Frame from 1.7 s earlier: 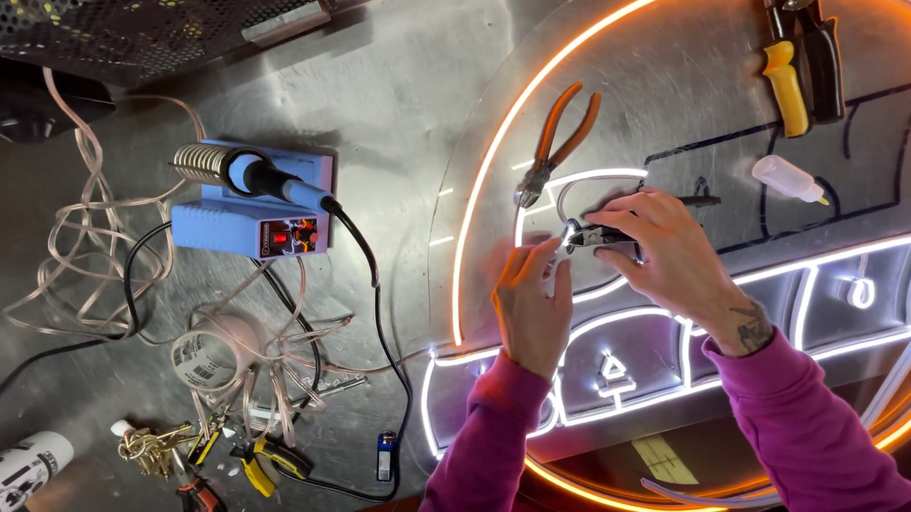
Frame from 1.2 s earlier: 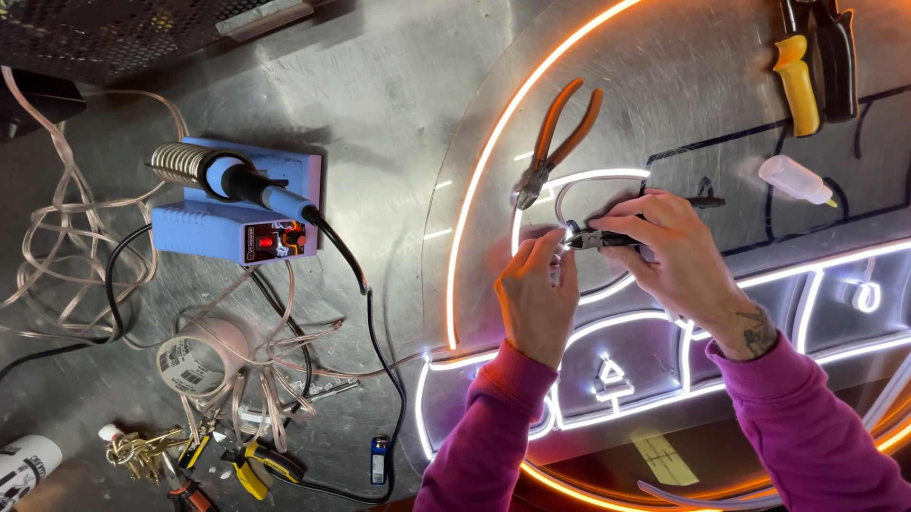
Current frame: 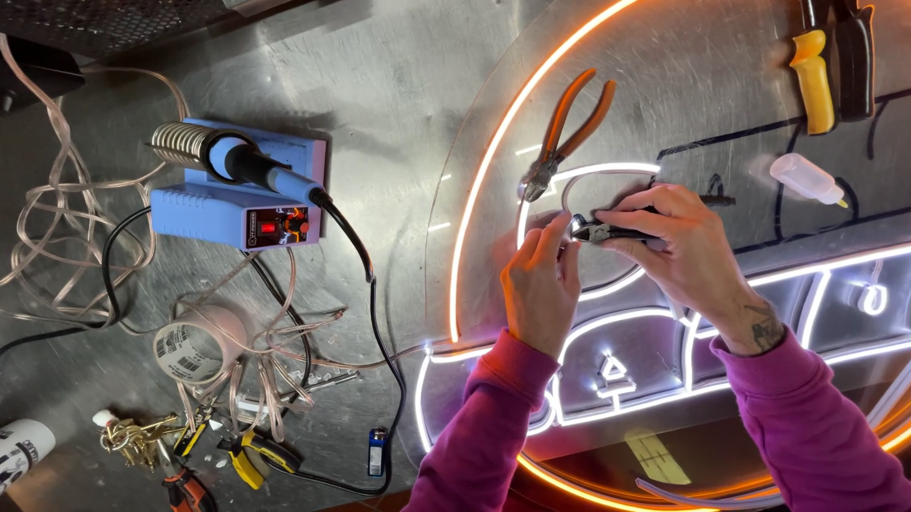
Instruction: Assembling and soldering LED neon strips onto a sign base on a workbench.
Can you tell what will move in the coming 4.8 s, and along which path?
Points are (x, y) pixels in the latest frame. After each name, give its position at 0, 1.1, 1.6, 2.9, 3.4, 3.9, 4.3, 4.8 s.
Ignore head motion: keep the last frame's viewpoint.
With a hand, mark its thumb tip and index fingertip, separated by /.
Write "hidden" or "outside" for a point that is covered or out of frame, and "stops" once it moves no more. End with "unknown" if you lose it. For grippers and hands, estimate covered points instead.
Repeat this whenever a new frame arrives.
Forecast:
black-handled end-cutting pliers: (615, 233) (610, 237) (603, 240) (604, 238) (671, 256) stops
left hand: (576, 239)/(573, 218) (571, 247)/(564, 235) (566, 249)/(563, 235) (565, 248)/(558, 226) (567, 272)/(560, 229) (559, 273)/(574, 210) (542, 229)/(570, 185) (489, 454)/(503, 429)
right hand: (598, 244)/(598, 220) (592, 243)/(593, 224) (590, 249)/(589, 227) (584, 250)/(587, 220) (660, 341)/(665, 314) (678, 451)/(681, 426) (662, 481)/(663, 453) (590, 490)/(592, 464)

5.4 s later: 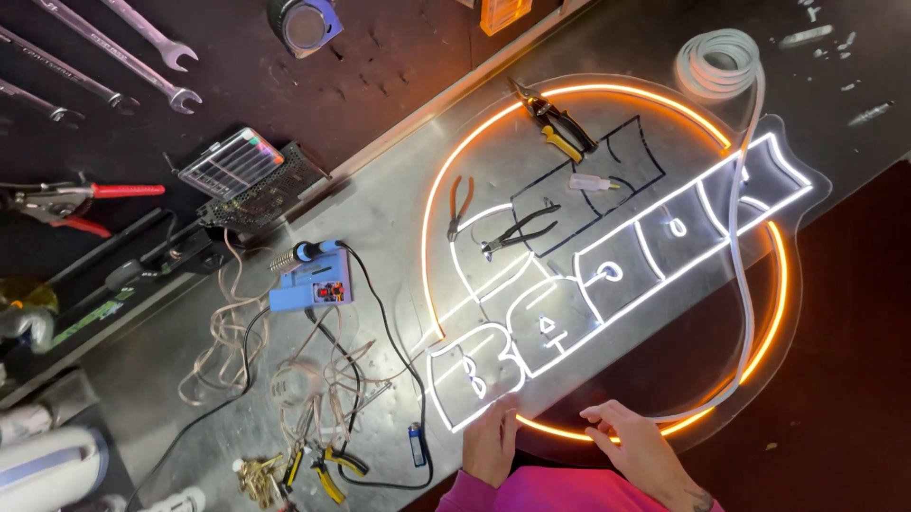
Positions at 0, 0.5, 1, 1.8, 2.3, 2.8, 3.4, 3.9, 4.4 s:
short white neon strip offcut: (571, 274) (571, 274) (571, 274) (597, 254) (639, 368) (580, 442) (578, 437) (570, 436) (570, 428)
left hand: (512, 416)/(515, 398) (619, 494)/(620, 475) (597, 509)/(597, 489) (550, 496)/(551, 475) (573, 466)/(569, 445) (583, 454)/(579, 436) (583, 444)/(577, 436) (577, 440)/(575, 438) (577, 446)/(581, 427)
right hand: (592, 436)/(586, 420) (633, 349)/(632, 339) (611, 326)/(611, 319) (600, 260)/(606, 250) (642, 385)/(645, 365) (603, 453)/(597, 442) (602, 445)/(596, 440) (591, 443)/(584, 436) (587, 447)/(576, 439)

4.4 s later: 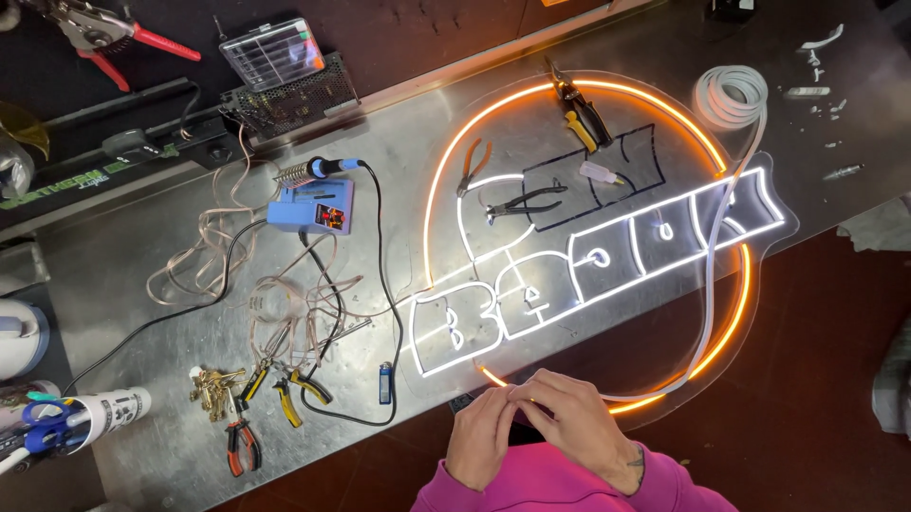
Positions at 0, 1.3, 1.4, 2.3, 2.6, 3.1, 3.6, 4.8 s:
short white neon strip offcut: (508, 390) hidden hidden (428, 386) (356, 388) (355, 382) (373, 378) (373, 378)
coil of white LED neon strip: (730, 97) (730, 97) (730, 97) (730, 97) (730, 97) (730, 97) (720, 119) (756, 120)
left hand: (512, 408)/(519, 391) (504, 410)/(511, 394) (506, 410)/(512, 394) (442, 394)/(437, 378) (373, 393)/(356, 375) (374, 383)/(354, 369) (479, 399)/(471, 390) (552, 317)/(555, 308)
right hand: (521, 407)/(512, 398) (514, 409)/(505, 399) (515, 408)/(504, 399) (510, 407)/(500, 388) (527, 399)/(517, 380) (615, 377)/(607, 355) (637, 421)/(641, 408) (740, 257)/(732, 249)

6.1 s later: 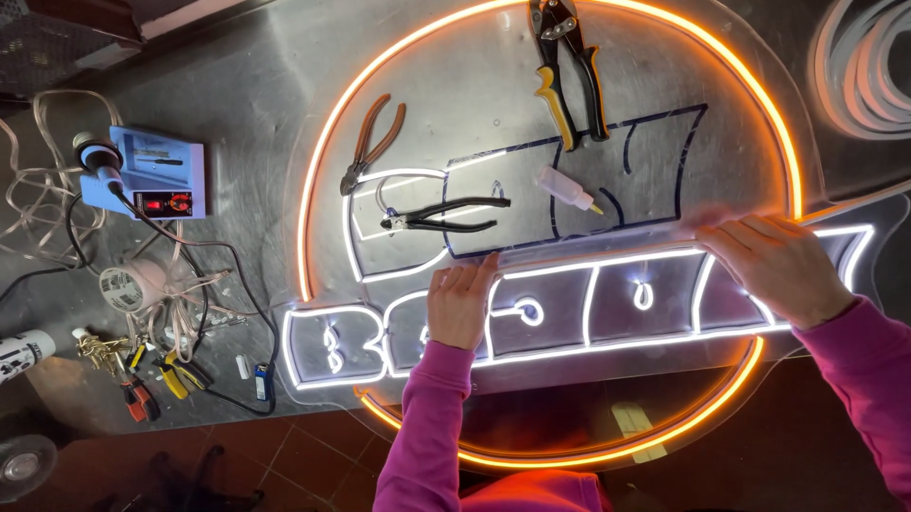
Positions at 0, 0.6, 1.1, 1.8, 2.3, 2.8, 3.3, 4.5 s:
coil of white LED neon strip: (868, 68) (619, 222) (592, 221) (587, 224) (840, 47) (848, 46) (883, 65) (627, 360)
left hand: (499, 273)/(494, 257) (478, 255)/(480, 247) (478, 253)/(479, 242) (473, 252)/(475, 248) (473, 257)/(476, 250) (467, 256)/(476, 249) (543, 260)/(543, 246) (563, 395)/(565, 386)
right hand: (713, 245)/(691, 222) (719, 212)/(711, 204) (727, 229)/(707, 215) (722, 236)/(707, 225) (709, 234)/(696, 227) (710, 234)/(695, 225) (717, 236)/(704, 226) (518, 377)/(495, 348)

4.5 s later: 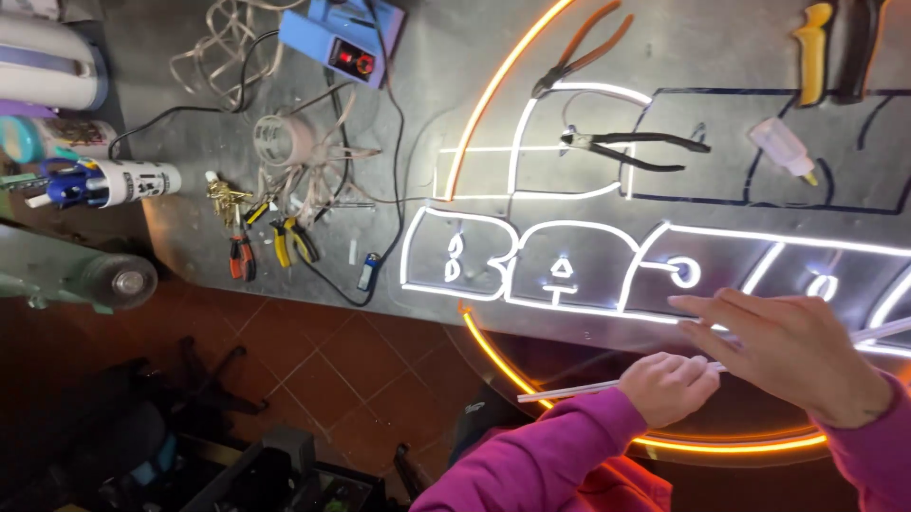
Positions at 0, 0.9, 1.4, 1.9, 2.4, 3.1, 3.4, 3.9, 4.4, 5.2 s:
coil of white LED neon strip: (875, 333) (841, 202) outside outside outside outside outside outside outside (903, 262)
silver craft knife: (349, 205) (338, 203) (383, 258) (703, 425) (697, 419) (689, 398) (689, 397) (685, 396) stops
left hand: (706, 373)/(714, 363) (652, 358)/(657, 350) (672, 384)/(674, 375) (667, 390)/(676, 387) (667, 390)/(678, 386) (668, 386)/(683, 379) (669, 384)/(684, 377) (670, 383)/(681, 373) stops
right hand: (695, 334)/(678, 299) (350, 211)/(352, 211) (415, 278)/(414, 267) (708, 454)/(698, 435) (701, 430)/(690, 418) (694, 432)/(686, 394) (689, 435)/(686, 393) (683, 435)/(684, 394) (681, 434)/(682, 393) (676, 427)/(678, 388)

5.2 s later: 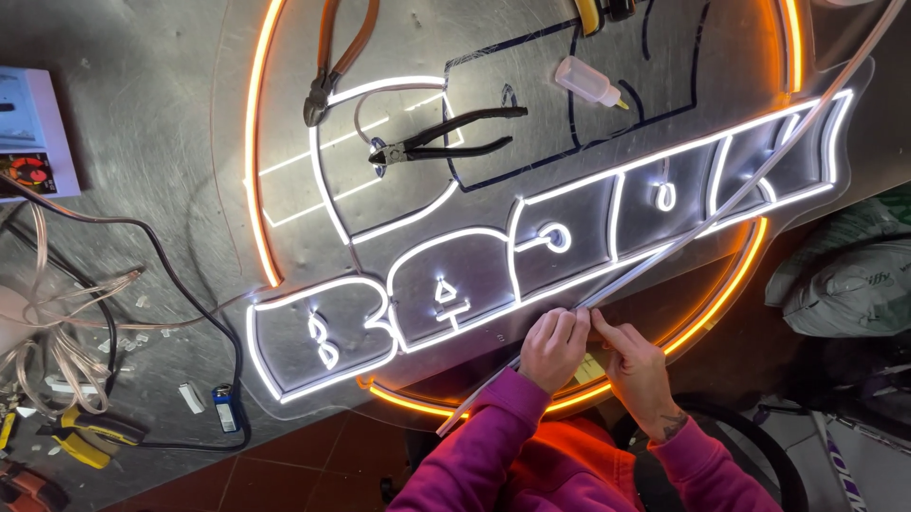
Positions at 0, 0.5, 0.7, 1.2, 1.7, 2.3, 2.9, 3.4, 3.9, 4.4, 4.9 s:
coil of white LED neon strip: (769, 165) (791, 58) hidden hidden hidden hidden hidden hidden hidden hidden hidden
long white neon strip segment: hidden hidden (457, 425) (436, 458) outside outside outside outside outside outside outside
silver craft knife: (596, 319) (596, 322) (597, 323) (607, 348) (516, 493) outside outside outside outside outside outside
left hand: (578, 315)/(583, 304) (576, 318)/(580, 308) (574, 319)/(576, 309) (532, 359)/(535, 348) outside outside outside outside outside outside outside
right hand: (607, 345)/(592, 312) (611, 351)/(590, 314) (611, 355)/(590, 318) (621, 371)/(611, 331) outside/(524, 493) outside outside outside outside outside outside

